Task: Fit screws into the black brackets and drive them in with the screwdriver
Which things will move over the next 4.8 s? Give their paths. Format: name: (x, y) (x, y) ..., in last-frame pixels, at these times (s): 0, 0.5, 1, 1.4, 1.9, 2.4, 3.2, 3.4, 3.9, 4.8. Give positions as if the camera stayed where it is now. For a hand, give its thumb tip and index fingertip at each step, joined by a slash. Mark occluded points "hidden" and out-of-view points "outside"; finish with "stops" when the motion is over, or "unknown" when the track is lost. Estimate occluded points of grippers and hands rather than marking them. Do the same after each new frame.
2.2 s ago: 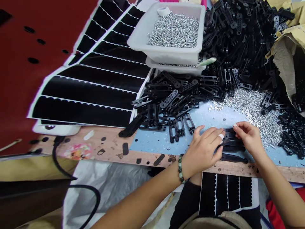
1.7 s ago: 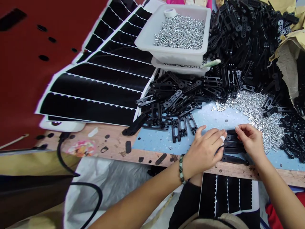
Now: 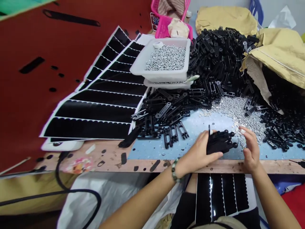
bunch of black brackets: (220, 142) (214, 147) (214, 145) (218, 145) (218, 142) (219, 141) (219, 137) (219, 137) (219, 137) (218, 142)
left hand: (221, 153)/(222, 135) (211, 150)/(206, 132) (215, 152)/(217, 132) (220, 159)/(210, 125) (210, 168)/(216, 159) (212, 169)/(219, 158) (240, 187)/(245, 176) (243, 180)/(247, 168) (258, 183)/(263, 188) (213, 166)/(217, 154)
right hand: (243, 151)/(237, 134) (219, 127)/(221, 137) (215, 144)/(213, 145) (237, 144)/(238, 146) (224, 150)/(226, 155) (223, 149)/(228, 151) (246, 169)/(249, 166) (251, 168)/(248, 169) (251, 188)/(261, 171) (221, 146)/(222, 147)

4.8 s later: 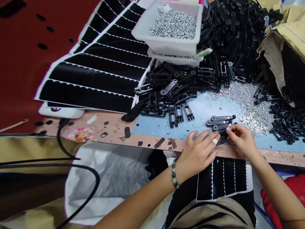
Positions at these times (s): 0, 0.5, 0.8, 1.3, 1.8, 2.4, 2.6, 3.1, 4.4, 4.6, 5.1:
bunch of black brackets: (222, 128) (222, 128) (221, 125) (222, 128) (222, 128) (226, 122) (226, 122) (226, 122) (220, 130) (221, 131) (221, 128)
left hand: (217, 149)/(222, 138) (218, 148)/(222, 136) (216, 147)/(221, 139) (214, 142)/(218, 133) (214, 141)/(220, 131) (233, 168)/(241, 163) (241, 170)/(246, 164) (258, 167)/(257, 173) (207, 135)/(213, 126) (208, 133)/(213, 124) (205, 134)/(212, 124)
right hand: (227, 131)/(227, 132) (227, 130)/(227, 130) (224, 139)/(222, 136) (224, 124)/(225, 128) (226, 125)/(229, 122) (258, 167)/(255, 164) (248, 155)/(250, 151) (255, 171)/(256, 166) (218, 121)/(218, 123) (219, 121)/(219, 124) (220, 120)/(222, 116)

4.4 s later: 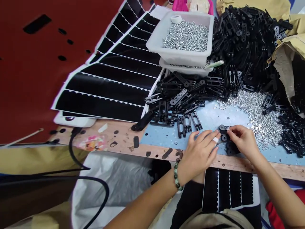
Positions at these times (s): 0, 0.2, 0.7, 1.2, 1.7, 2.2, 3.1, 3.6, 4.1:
bunch of black brackets: (229, 139) (229, 140) (230, 137) (233, 137) (232, 139) (232, 139) (236, 140) stops
left hand: (218, 146)/(223, 136) (218, 144)/(224, 134) (216, 145)/(222, 135) (219, 134)/(224, 117) (219, 138)/(226, 130) (219, 136)/(227, 129) (228, 143)/(231, 129) (238, 153)/(237, 128) (238, 157)/(236, 135)
right hand: (228, 131)/(227, 133) (228, 131)/(228, 133) (229, 131)/(231, 126) (236, 130)/(237, 132) (232, 124)/(231, 129) (232, 124)/(232, 129) (249, 138)/(245, 129) (257, 149)/(255, 138) (258, 159)/(255, 149)

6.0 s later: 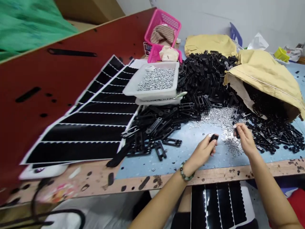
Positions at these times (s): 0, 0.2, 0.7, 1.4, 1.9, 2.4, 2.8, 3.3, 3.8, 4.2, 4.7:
black plastic bracket: (214, 138) (215, 147) (217, 159) (219, 142) (196, 139) (208, 143) (211, 155) (207, 155) stops
black plastic bracket: hidden hidden hidden (208, 124) (208, 124) (208, 124) (207, 124) (210, 134) (210, 133) (209, 135) (204, 134)
left hand: (215, 141)/(217, 140) (221, 150)/(219, 148) (221, 160)/(218, 164) (221, 143)/(221, 135) (200, 140)/(200, 138) (211, 142)/(210, 143) (211, 158)/(214, 150) (212, 137)/(212, 134) (214, 138)/(214, 140) (216, 139)/(214, 141) (208, 138)/(210, 137)
right hand: (237, 128)/(233, 128) (221, 138)/(218, 137) (221, 143)/(220, 142) (235, 145)/(231, 143) (211, 143)/(209, 142) (215, 145)/(213, 143) (214, 128)/(211, 122) (248, 122)/(246, 122) (222, 133)/(226, 128) (217, 135)/(217, 132) (215, 145)/(217, 142)

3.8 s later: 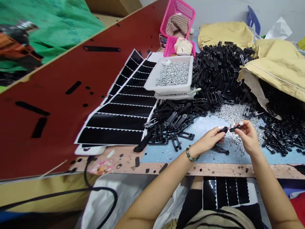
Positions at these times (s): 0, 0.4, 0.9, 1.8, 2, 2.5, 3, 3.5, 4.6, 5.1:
black plastic bracket: (223, 130) (223, 133) (218, 131) (218, 146) stops
black plastic bracket: hidden hidden hidden hidden (228, 104) (230, 136) (228, 127) (228, 131) (223, 132) (220, 134)
left hand: (227, 134)/(226, 136) (228, 136)/(226, 137) (220, 133)/(221, 132) (217, 146)/(220, 144) (216, 132)/(218, 129) (232, 130)/(230, 135) (231, 131)/(229, 132) (232, 135)/(232, 127) (222, 131)/(226, 130) (219, 133)/(221, 133)
right hand: (234, 131)/(238, 126) (229, 132)/(229, 129) (225, 140)/(227, 137) (231, 106)/(229, 99) (230, 106)/(229, 101) (236, 132)/(231, 128) (251, 123)/(247, 120) (234, 130)/(231, 129) (228, 133)/(224, 131) (224, 136)/(222, 134)

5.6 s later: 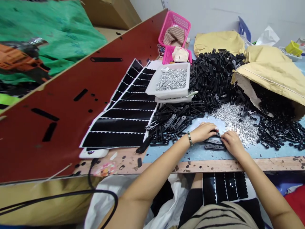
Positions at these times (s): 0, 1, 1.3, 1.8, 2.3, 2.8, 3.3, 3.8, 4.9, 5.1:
black plastic bracket: hidden (226, 117) (226, 122) (223, 122) (214, 122) (219, 130) (214, 138) stops
black plastic bracket: hidden hidden hidden (240, 109) (240, 109) (240, 109) (233, 113) (224, 120) (216, 125) (206, 119)
left hand: (216, 134)/(218, 134) (232, 120)/(232, 121) (229, 126)/(227, 127) (228, 126)/(226, 125) (216, 124)/(218, 124) (219, 131)/(222, 131) (223, 124)/(226, 116) (227, 124)/(225, 124) (220, 127)/(215, 130) (210, 121)/(209, 122)
right hand: (221, 138)/(219, 139) (245, 120)/(243, 119) (243, 119)/(243, 117) (228, 124)/(231, 124) (224, 133)/(226, 134) (224, 135)/(222, 134) (235, 118)/(234, 115) (249, 122)/(246, 118) (224, 127)/(223, 123) (224, 129)/(223, 128)

